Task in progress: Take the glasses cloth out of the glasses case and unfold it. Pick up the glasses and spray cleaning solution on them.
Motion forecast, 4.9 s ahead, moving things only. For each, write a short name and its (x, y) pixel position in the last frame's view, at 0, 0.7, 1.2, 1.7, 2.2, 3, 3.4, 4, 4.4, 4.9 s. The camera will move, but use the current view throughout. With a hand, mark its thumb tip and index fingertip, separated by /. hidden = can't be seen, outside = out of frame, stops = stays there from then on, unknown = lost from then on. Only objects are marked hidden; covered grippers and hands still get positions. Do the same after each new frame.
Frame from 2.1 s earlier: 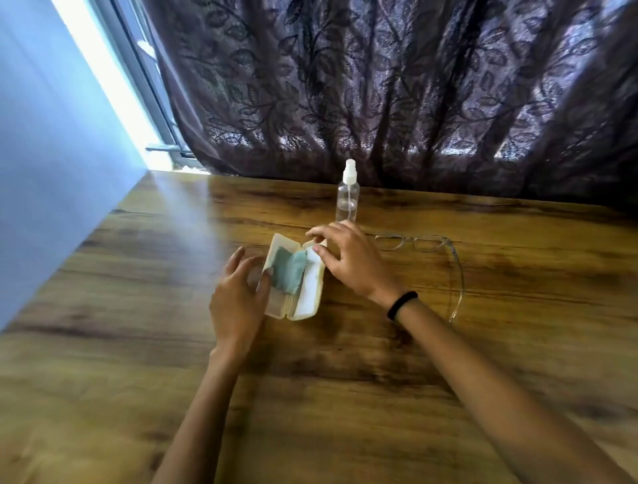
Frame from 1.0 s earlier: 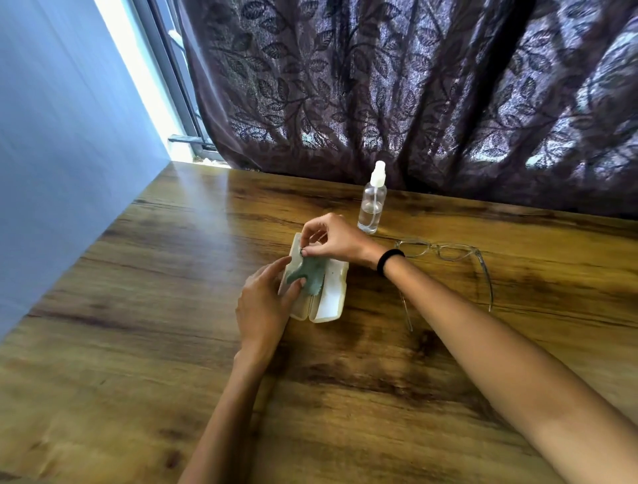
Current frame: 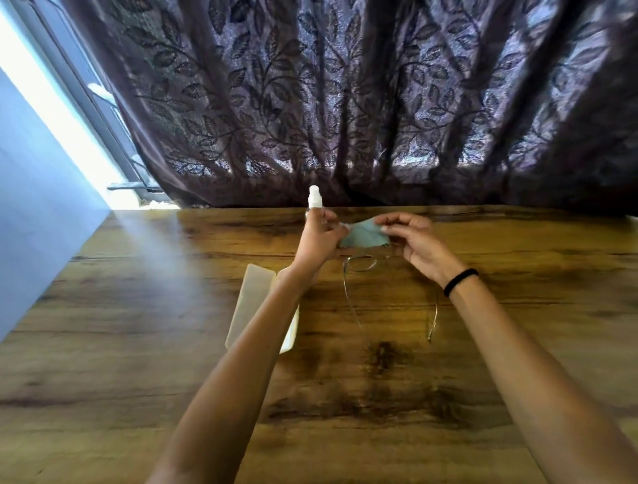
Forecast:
teal glasses cloth: (364, 236) (372, 245) stops
clear-framed glasses: (384, 264) (384, 264) (384, 264) (385, 288) stops
clear spray bottle with white nozzle: (315, 205) (315, 205) (315, 205) (315, 205) (315, 205) (327, 213) (446, 230) (509, 309) (509, 315) (520, 312)
left hand: (346, 227)/(338, 218) (347, 241)/(355, 230) (339, 275)/(351, 264) (340, 301)/(350, 291) (304, 229)/(301, 216) (330, 227)/(324, 211) (364, 246)/(371, 232) (472, 324)/(488, 302) (423, 301)/(435, 285) (329, 306)/(347, 290)
right hand: (379, 230)/(375, 221) (397, 236)/(391, 232) (433, 277)/(421, 269) (438, 310)/(427, 301) (398, 245)/(394, 234) (320, 222)/(328, 206) (436, 235)/(450, 218) (488, 311)/(508, 290) (495, 316)/(519, 287) (444, 322)/(421, 286)

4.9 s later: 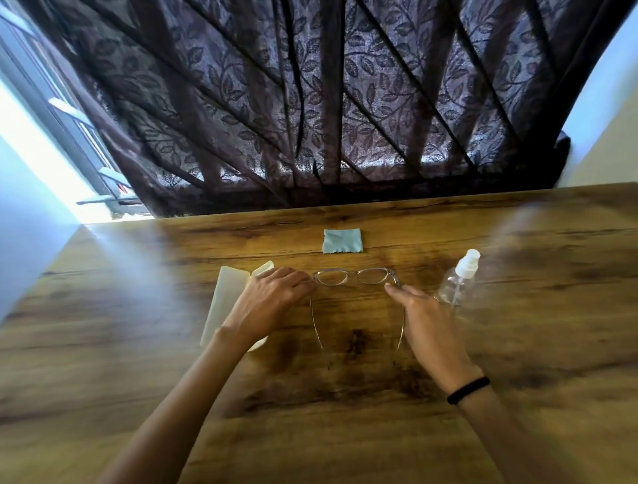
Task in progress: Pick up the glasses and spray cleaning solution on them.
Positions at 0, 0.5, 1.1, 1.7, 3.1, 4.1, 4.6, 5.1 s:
clear-framed glasses: (353, 277) (353, 276) (348, 238) (344, 210) (344, 208) (340, 208) (337, 208) (344, 209)
clear spray bottle with white nozzle: (458, 282) (458, 282) (458, 282) (458, 282) (389, 212) (422, 207) (449, 216) (472, 273)
left hand: (302, 298)/(318, 282) (306, 292)/(318, 280) (304, 248)/(307, 238) (307, 224)/(305, 218) (302, 209)/(305, 201) (297, 211)/(301, 201) (294, 213)/(298, 202) (302, 212)/(303, 203)
right hand: (409, 304)/(387, 272) (398, 300)/(387, 274) (397, 219)/(393, 214) (489, 206)/(496, 187) (375, 221)/(382, 168) (408, 207)/(419, 157) (421, 212)/(466, 168) (448, 263)/(495, 237)

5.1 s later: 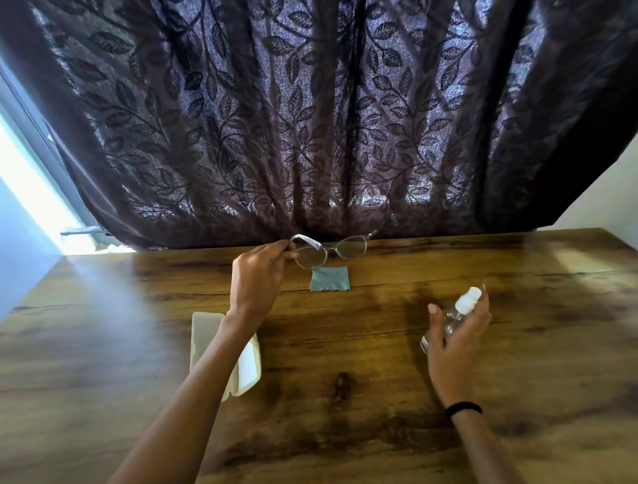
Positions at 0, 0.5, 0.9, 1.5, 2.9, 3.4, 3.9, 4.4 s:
clear-framed glasses: (331, 250) (340, 260) (343, 259) (349, 240) (329, 248) (348, 253) (341, 248) (335, 242)
clear spray bottle with white nozzle: (453, 319) (447, 323) (447, 323) (447, 323) (447, 323) (447, 323) (444, 320) (397, 293)
left hand: (290, 252)/(291, 244) (289, 249)/(291, 241) (292, 249)/(294, 241) (303, 245)/(297, 229) (328, 272)/(338, 248) (300, 253)/(306, 239) (285, 250)/(285, 236) (286, 245)/(284, 233)
right hand: (431, 306)/(474, 282) (437, 260)/(451, 237) (388, 252)/(390, 241) (366, 239)/(372, 236) (349, 259)/(350, 250) (427, 264)/(445, 241) (426, 303)/(460, 269) (374, 281)/(390, 239)

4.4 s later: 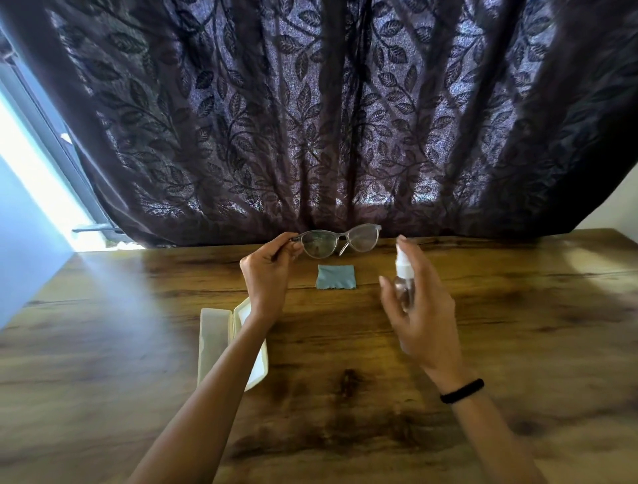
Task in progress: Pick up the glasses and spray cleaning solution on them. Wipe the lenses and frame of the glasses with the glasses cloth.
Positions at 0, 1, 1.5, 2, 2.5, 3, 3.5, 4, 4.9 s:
clear-framed glasses: (342, 239) (336, 237) (339, 239) (340, 240) (338, 241) (331, 237) (314, 233) (307, 233) (314, 234)
clear spray bottle with white nozzle: (405, 289) (403, 270) (440, 267) (472, 311) (468, 324) (470, 328) stops
left hand: (294, 242)/(292, 231) (291, 242)/(287, 230) (294, 242)/(290, 230) (294, 244)/(288, 231) (293, 246)/(288, 234) (287, 242)/(284, 232) (269, 239)/(263, 224) (262, 242)/(256, 230) (267, 240)/(263, 229)
right hand: (381, 279)/(398, 237) (380, 255)/(398, 216) (417, 247)/(448, 210) (452, 289)/(491, 261) (445, 310)/(491, 281) (444, 274)/(448, 262) (352, 273)/(359, 286) (347, 274)/(354, 273) (351, 285)/(350, 277)

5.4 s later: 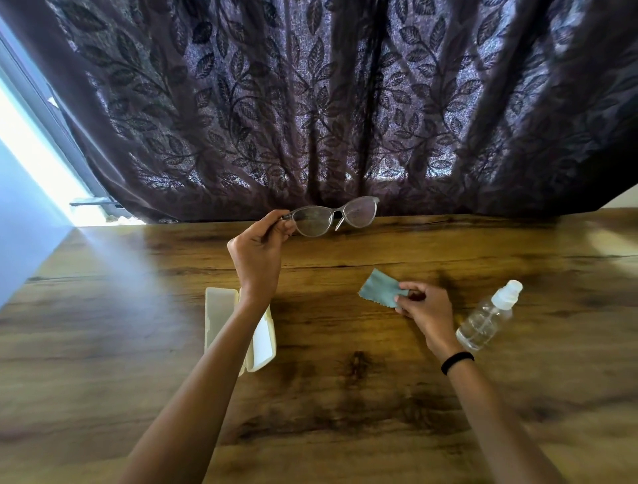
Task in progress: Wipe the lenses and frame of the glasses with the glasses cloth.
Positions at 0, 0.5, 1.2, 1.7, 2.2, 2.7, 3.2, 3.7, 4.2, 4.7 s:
teal glasses cloth: (383, 288) (388, 291) (379, 279) (378, 286) (377, 265) (388, 242) (337, 204) (317, 211) (329, 205) (345, 208)
clear-framed glasses: (337, 215) (339, 215) (338, 216) (339, 214) (341, 215) (342, 213) (349, 217) (356, 212) (364, 210) (349, 203)
left hand: (285, 221)/(281, 210) (287, 219)/(283, 207) (287, 220)/(283, 208) (289, 221)/(283, 205) (291, 221)/(283, 205) (294, 218)/(290, 205) (307, 217)/(304, 205) (301, 217)/(300, 207) (308, 215)/(307, 207) (295, 212)/(292, 204)
right hand: (395, 298)/(398, 284) (401, 290)/(425, 270) (367, 274)/(398, 254) (381, 279)/(393, 278) (383, 261)/(388, 259) (391, 233)/(402, 234) (338, 209)/(343, 193) (318, 223)/(318, 203) (328, 217)/(328, 198) (346, 224)/(346, 202)

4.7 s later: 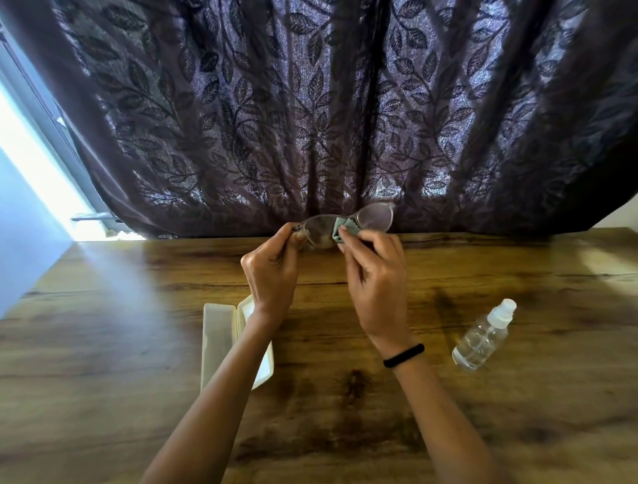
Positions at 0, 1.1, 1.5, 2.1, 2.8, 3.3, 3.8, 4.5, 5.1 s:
teal glasses cloth: (344, 229) (398, 228) (366, 220) (357, 221) (356, 211) (392, 242) (394, 252) (390, 262) (387, 245)
clear-framed glasses: (348, 223) (354, 230) (349, 229) (348, 225) (347, 227) (347, 231) (331, 222) (317, 218) (338, 234)
left hand: (295, 230)/(292, 223) (303, 235)/(298, 223) (300, 231)/(291, 219) (297, 227)/(293, 218) (300, 230)/(289, 215) (299, 230)/(289, 216) (285, 234)/(280, 218) (283, 242)/(291, 237) (329, 228)/(331, 212)
right hand: (345, 243)/(345, 222) (408, 213)/(411, 201) (367, 235)/(365, 213) (358, 238)/(355, 214) (359, 223)/(355, 202) (395, 218)/(393, 204) (399, 238)/(397, 233) (383, 245)/(389, 240) (376, 241)/(377, 239)

